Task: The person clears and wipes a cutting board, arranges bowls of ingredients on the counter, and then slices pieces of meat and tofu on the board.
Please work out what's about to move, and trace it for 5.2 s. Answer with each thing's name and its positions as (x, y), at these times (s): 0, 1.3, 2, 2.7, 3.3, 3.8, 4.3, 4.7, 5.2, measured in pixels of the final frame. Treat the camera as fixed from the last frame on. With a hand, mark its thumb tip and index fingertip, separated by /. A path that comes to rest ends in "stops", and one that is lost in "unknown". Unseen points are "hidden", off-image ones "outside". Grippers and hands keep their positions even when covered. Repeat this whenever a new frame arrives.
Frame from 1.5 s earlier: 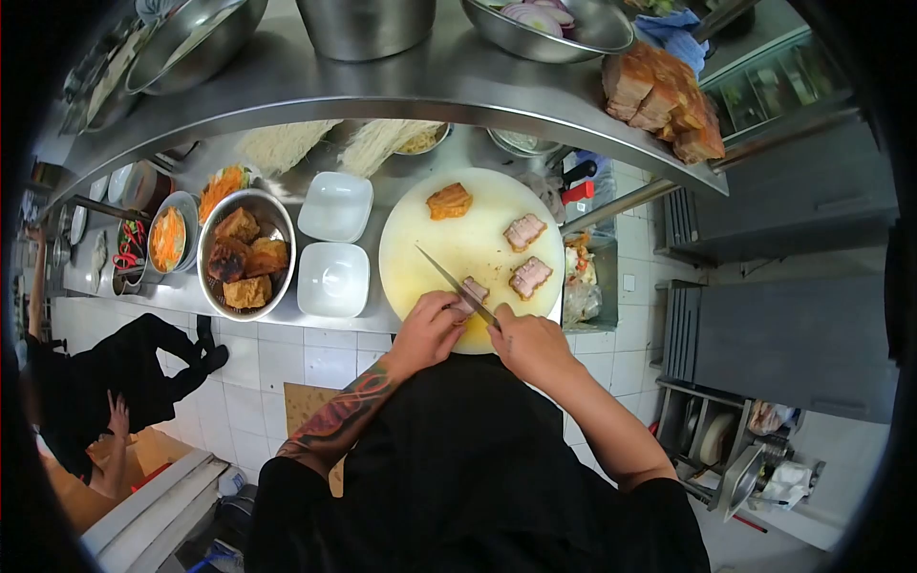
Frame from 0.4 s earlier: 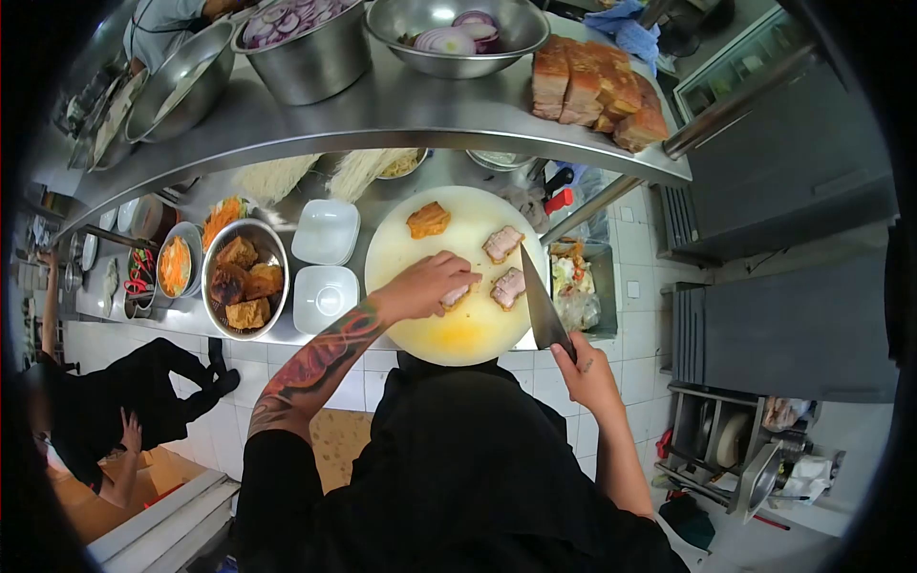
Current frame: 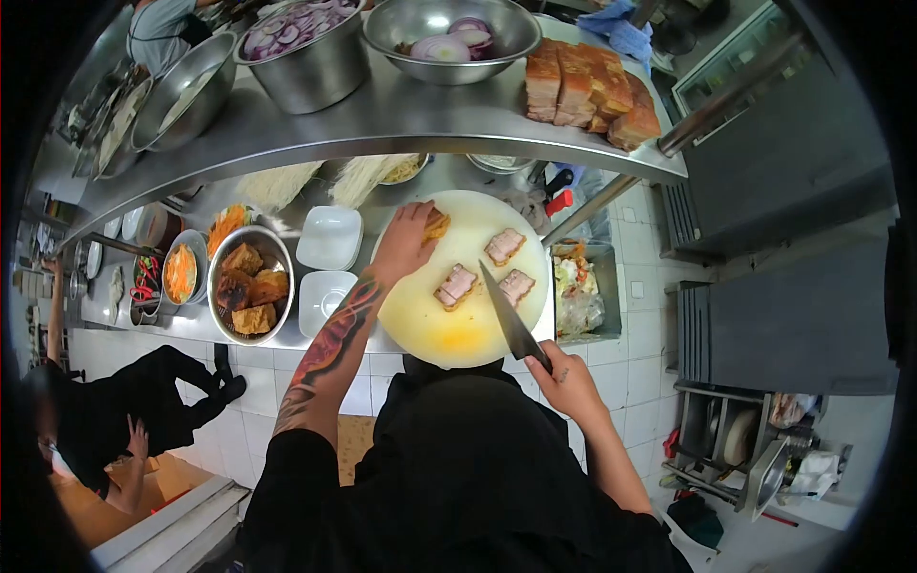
kitchen knife with dark handle: (512, 322) (411, 299) (397, 298) (403, 325) (486, 341) (505, 369) (503, 375) (500, 374) (488, 375)
golden fried tofu piece: (436, 225) (409, 315) (417, 307) (412, 309) (425, 320) (428, 307) stops
left hand: (431, 241)/(433, 200) (408, 326)/(398, 299) (405, 329)/(404, 314) (395, 329)/(396, 322) (438, 330)/(424, 294) (434, 325)/(439, 322) (430, 324)/(432, 318) (436, 322)/(435, 320) (432, 318)/(428, 312)
right hand: (530, 358)/(539, 353) (440, 327)/(453, 321) (426, 324)/(438, 323) (434, 357)/(444, 354) (501, 368)/(507, 379) (517, 393)/(525, 397) (514, 402)/(521, 404) (510, 401)/(519, 404) (500, 402)/(509, 406)

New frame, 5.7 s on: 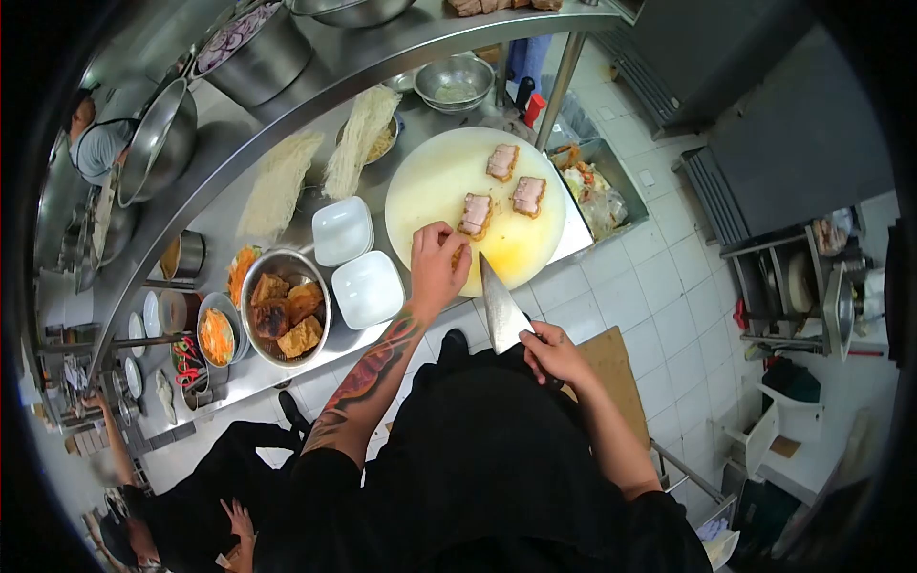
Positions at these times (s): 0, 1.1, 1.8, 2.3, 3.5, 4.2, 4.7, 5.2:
kitchen knife with dark handle: (502, 311) (427, 150) stops
golden fried tofu piece: (457, 255) (440, 250) (441, 251) (441, 254) (473, 214) (525, 189) (527, 192) (497, 151)
left hand: (466, 249)/(464, 238) (438, 274)/(410, 258) (450, 268)/(438, 258) (453, 269)/(433, 264) (487, 227)/(459, 221) (536, 208)/(517, 200) (537, 214)/(517, 201) (513, 174)/(479, 147)
right hand: (521, 332)/(525, 345) (456, 147)/(434, 147) (464, 252)/(452, 241) (459, 248)/(449, 235) (489, 205)/(471, 196) (543, 185)/(529, 172) (545, 187)/(532, 176) (508, 145)/(496, 135)

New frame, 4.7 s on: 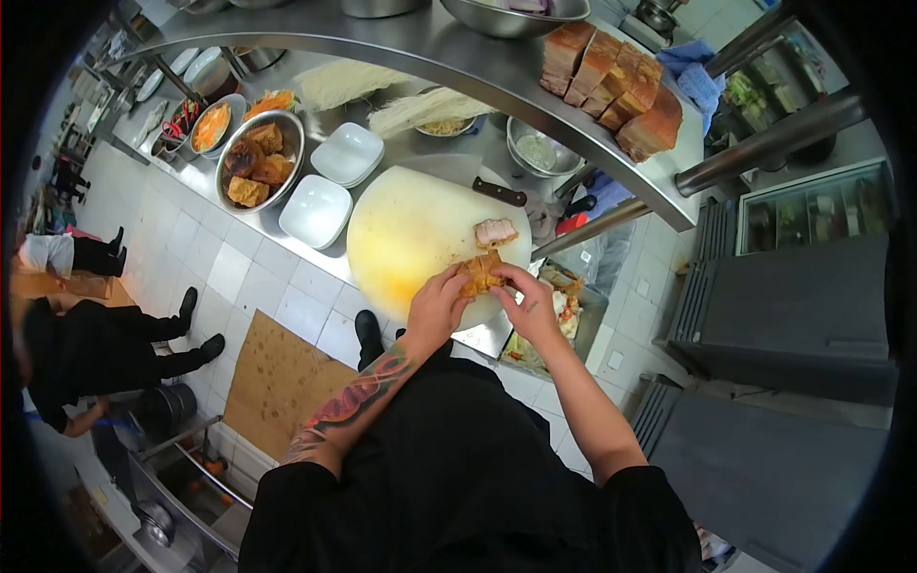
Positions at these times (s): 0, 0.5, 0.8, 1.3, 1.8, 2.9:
golden fried tofu piece: (480, 272) (495, 221) (498, 221) (390, 192) (318, 216) (317, 213)
left hand: (470, 295)/(465, 271) (487, 249)/(482, 204) (482, 249)/(481, 205) (376, 219)/(362, 166) (307, 223)/(308, 206) (299, 220)/(301, 192)
right hand: (495, 284)/(497, 266) (509, 226)/(511, 210) (510, 229)/(514, 211) (402, 190)/(406, 174) (319, 199)/(328, 195) (328, 195)/(334, 190)

